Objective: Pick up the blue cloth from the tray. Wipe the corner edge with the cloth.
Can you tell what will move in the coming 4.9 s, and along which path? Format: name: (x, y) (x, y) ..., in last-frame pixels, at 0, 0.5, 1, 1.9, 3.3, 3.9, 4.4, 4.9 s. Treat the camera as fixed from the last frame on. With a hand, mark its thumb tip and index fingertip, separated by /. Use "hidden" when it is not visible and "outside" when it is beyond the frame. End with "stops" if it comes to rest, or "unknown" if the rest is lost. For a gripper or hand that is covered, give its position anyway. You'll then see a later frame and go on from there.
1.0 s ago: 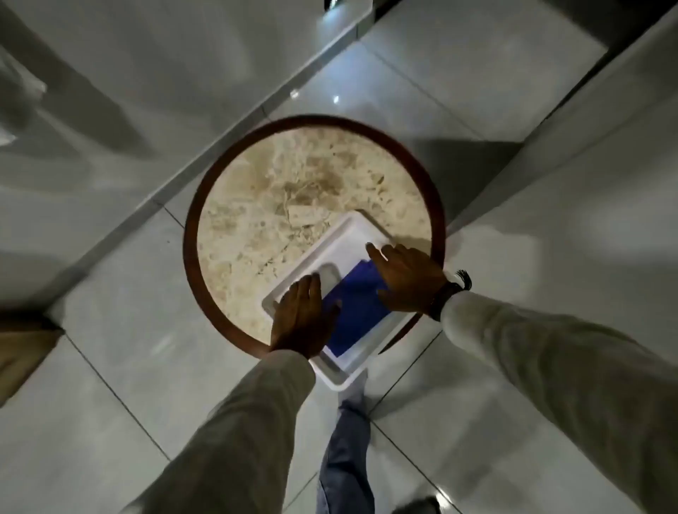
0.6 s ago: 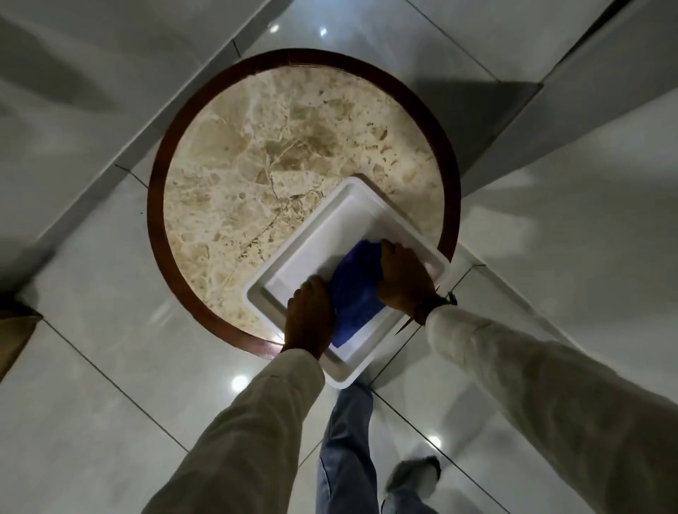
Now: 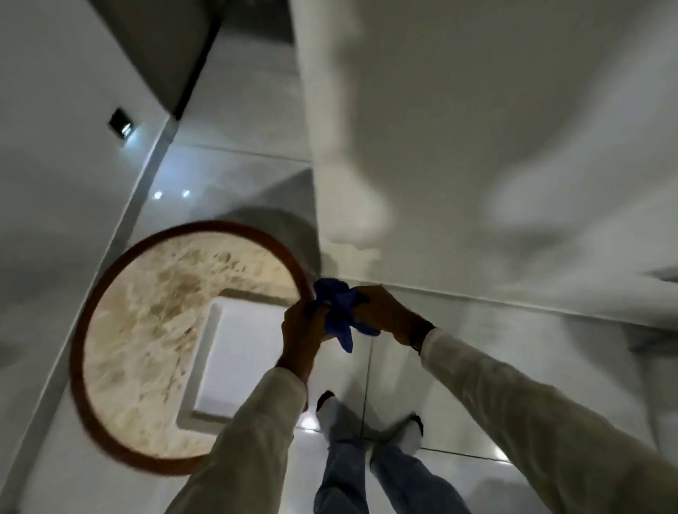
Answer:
blue cloth: (339, 309) (559, 345) (484, 339) (468, 305) (461, 302) (475, 306) (468, 305) (452, 301)
left hand: (324, 307)/(330, 311) (530, 307)/(519, 314) (495, 316)/(512, 298) (478, 293)/(497, 285) (477, 296)/(496, 288) (474, 292)/(498, 288) (474, 293)/(497, 290) (471, 288)/(492, 283)
right hand: (354, 312)/(349, 314) (569, 363)/(557, 345) (487, 340)/(489, 336) (463, 304)/(471, 305) (460, 304)/(459, 301) (472, 308)/(476, 307) (466, 308)/(469, 306) (449, 304)/(451, 300)

